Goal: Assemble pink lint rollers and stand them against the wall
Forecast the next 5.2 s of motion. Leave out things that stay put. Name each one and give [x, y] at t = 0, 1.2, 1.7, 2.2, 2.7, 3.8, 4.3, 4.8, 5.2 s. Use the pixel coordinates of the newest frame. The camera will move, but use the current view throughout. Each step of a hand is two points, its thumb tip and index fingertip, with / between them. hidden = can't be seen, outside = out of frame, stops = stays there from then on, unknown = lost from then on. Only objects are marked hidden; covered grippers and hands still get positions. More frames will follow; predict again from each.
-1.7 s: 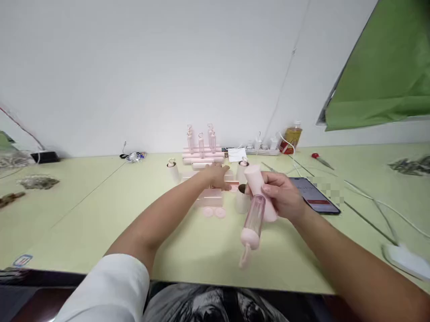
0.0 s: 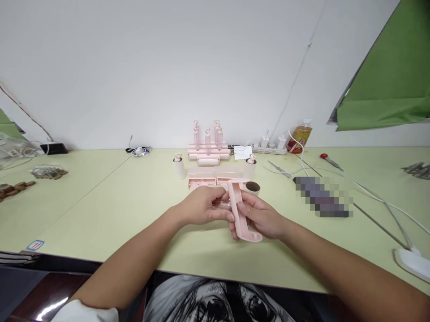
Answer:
pink lint roller frame: [240, 215] [249, 194] [246, 195] [227, 206] [221, 207] [221, 209] [222, 209] stops
clear pink handle tube: hidden [223, 212] [220, 219] [210, 202] [204, 204] [215, 200] [222, 204] [229, 191] [243, 203]
pink handle cap with hanging loop: hidden hidden hidden hidden hidden hidden hidden [210, 190] [218, 200]
right hand: [238, 203]/[225, 201] [247, 189]/[243, 191] [242, 193]/[238, 190] [231, 209]/[228, 210] [233, 212]/[219, 206] [221, 208]/[220, 197] [224, 207]/[234, 219] [246, 190]/[248, 208] [234, 203]/[238, 216]

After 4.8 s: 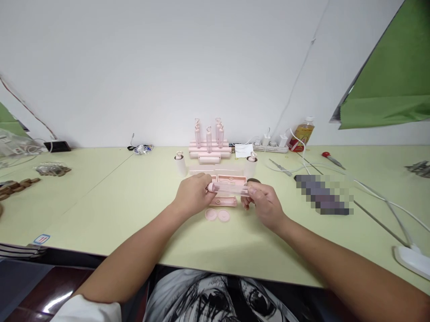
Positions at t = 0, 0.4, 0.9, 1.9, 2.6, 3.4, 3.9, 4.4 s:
clear pink handle tube: [230, 189] [244, 200] [246, 203] [292, 175] [259, 180] hidden hidden hidden
pink handle cap with hanging loop: [211, 187] [219, 197] [220, 201] [210, 187] [215, 194] [213, 193] [218, 210] [226, 200]
left hand: [211, 188]/[208, 190] [219, 199]/[214, 202] [224, 205]/[216, 211] [225, 192]/[205, 196] [231, 200]/[210, 201] [227, 193]/[225, 195] [233, 215]/[245, 187] [236, 219]/[239, 181]
right hand: [247, 187]/[249, 205] [235, 199]/[239, 212] [238, 201]/[241, 215] [293, 173]/[276, 168] [247, 178]/[248, 184] [261, 185]/[256, 187] [225, 210]/[225, 218] [233, 201]/[235, 207]

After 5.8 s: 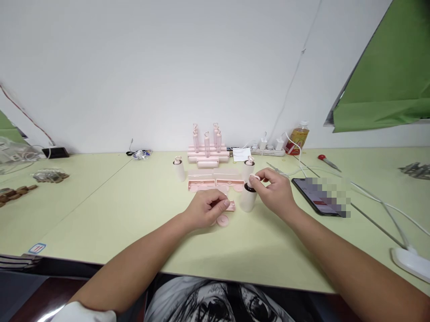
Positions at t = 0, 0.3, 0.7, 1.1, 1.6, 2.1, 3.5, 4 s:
pink handle cap with hanging loop: [253, 181] [253, 181] [252, 183] [251, 183] [251, 183] [251, 183] [259, 188] hidden
left hand: [228, 202]/[226, 208] [227, 202]/[226, 208] [224, 198]/[223, 205] [211, 183]/[210, 190] [208, 181]/[206, 187] [168, 158]/[169, 161] [200, 177]/[200, 181] [206, 181]/[206, 185]
right hand: [252, 177]/[256, 184] [252, 178]/[257, 182] [259, 176]/[263, 170] [254, 195]/[253, 197] [254, 195]/[252, 198] [261, 173]/[261, 171] [257, 192]/[263, 194] [250, 189]/[247, 176]

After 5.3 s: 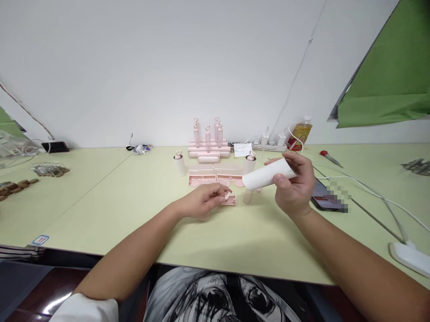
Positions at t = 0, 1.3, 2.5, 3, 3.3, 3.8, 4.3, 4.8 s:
white lint paper roll: [269, 174] [229, 194] [227, 198] [231, 191] [236, 184] stops
pink round end disc: hidden [206, 189] hidden [214, 182] [222, 172] [219, 175] stops
left hand: [226, 199]/[223, 203] [202, 167]/[210, 184] [219, 194]/[219, 185] [225, 196]/[215, 168] [222, 187]/[200, 157] [227, 194]/[206, 162] [227, 194]/[220, 173] [226, 193]/[218, 174]
right hand: [274, 174]/[282, 156] [233, 203]/[243, 192] [226, 209]/[221, 190] [230, 202]/[227, 181] [234, 193]/[234, 175] [232, 197]/[232, 177] stops

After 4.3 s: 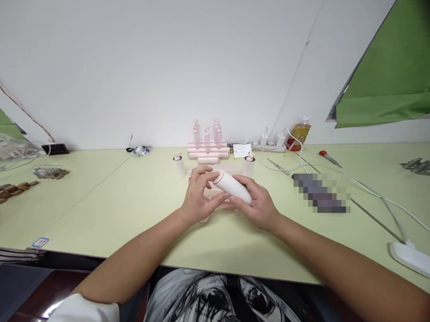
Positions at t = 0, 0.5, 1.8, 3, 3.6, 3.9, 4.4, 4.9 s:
white lint paper roll: [232, 187] [233, 187] [233, 188] [232, 187] [215, 195] [206, 183] [210, 189] [208, 189]
left hand: [227, 195]/[219, 174] [226, 194]/[217, 175] [224, 193]/[219, 176] [222, 193]/[215, 175] [205, 190]/[204, 175] [193, 176]/[194, 168] [197, 180]/[199, 173] [197, 180]/[199, 173]
right hand: [231, 198]/[231, 178] [232, 197]/[231, 178] [232, 198]/[230, 178] [232, 198]/[230, 179] [237, 206]/[222, 193] [211, 249]/[200, 224] [211, 241]/[203, 229] [221, 228]/[220, 230]

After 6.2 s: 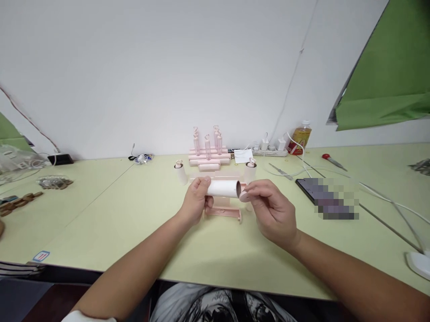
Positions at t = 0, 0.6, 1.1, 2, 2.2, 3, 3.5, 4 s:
pink lint roller frame: [222, 213] [222, 213] [222, 213] [222, 213] [222, 213] [215, 217] [218, 226] [224, 218]
white lint paper roll: [221, 188] [241, 204] [237, 206] [226, 193] [225, 197] [202, 183] [200, 182] [214, 195]
pink round end disc: [245, 196] [259, 191] [251, 187] [240, 180] [235, 181] hidden hidden hidden
left hand: [210, 177]/[209, 186] [245, 216]/[240, 208] [235, 207]/[235, 208] [224, 194]/[228, 192] [229, 209]/[227, 177] [209, 185]/[201, 163] [209, 185]/[198, 162] [221, 195]/[218, 175]
right hand: [253, 195]/[247, 195] [257, 193]/[255, 179] [250, 202]/[240, 188] [238, 208]/[236, 174] [233, 214]/[235, 174] [225, 229]/[207, 215] [230, 235]/[220, 232] [233, 209]/[231, 196]

